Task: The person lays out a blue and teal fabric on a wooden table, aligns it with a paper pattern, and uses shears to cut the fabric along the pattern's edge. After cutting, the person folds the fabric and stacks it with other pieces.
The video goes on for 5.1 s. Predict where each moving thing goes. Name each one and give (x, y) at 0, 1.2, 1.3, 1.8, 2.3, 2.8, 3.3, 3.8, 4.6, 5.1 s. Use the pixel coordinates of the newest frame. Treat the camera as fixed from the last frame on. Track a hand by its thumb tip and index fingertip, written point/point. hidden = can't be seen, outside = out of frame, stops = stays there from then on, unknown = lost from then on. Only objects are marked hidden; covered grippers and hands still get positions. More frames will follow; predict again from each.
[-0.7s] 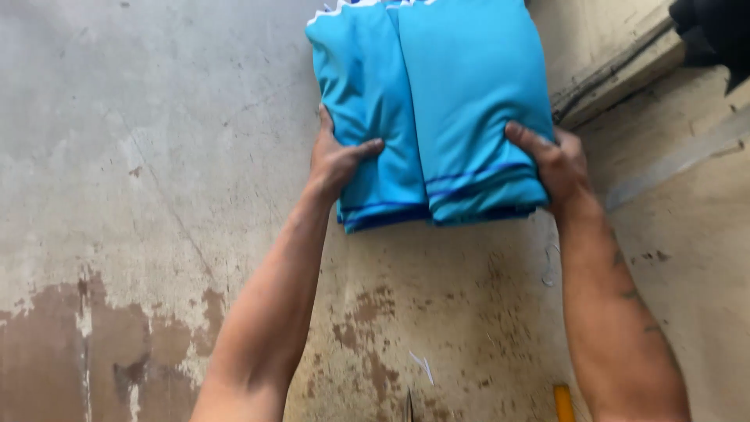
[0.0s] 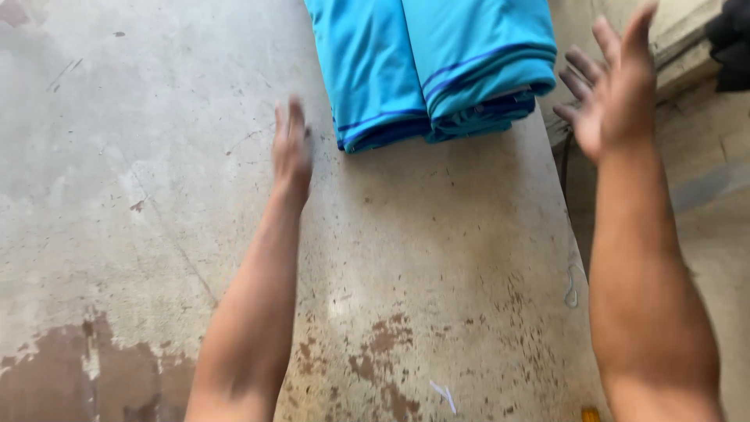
red tailor's chalk: hidden outside outside outside outside (365, 217) hidden hidden hidden hidden
yellow ruler: (591, 415) (591, 415) (591, 415) outside outside (409, 212) (395, 184) stops
metal shears: outside outside outside outside outside outside outside outside (560, 383) (560, 383)
left hand: (292, 103)/(277, 106) outside outside outside outside outside outside outside outside outside
right hand: (656, 25)/(598, 18) outside outside outside outside (424, 232)/(431, 236) (364, 201)/(396, 147) outside outside outside/(430, 377)

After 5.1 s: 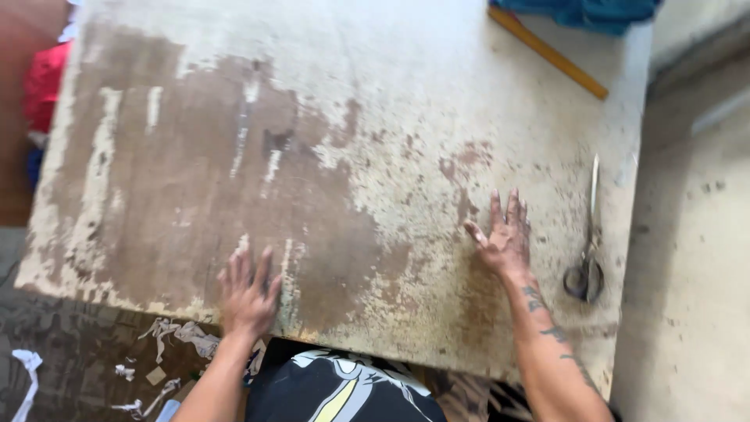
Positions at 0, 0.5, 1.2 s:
left hand: (279, 278)/(261, 250) outside (93, 216)/(69, 207)

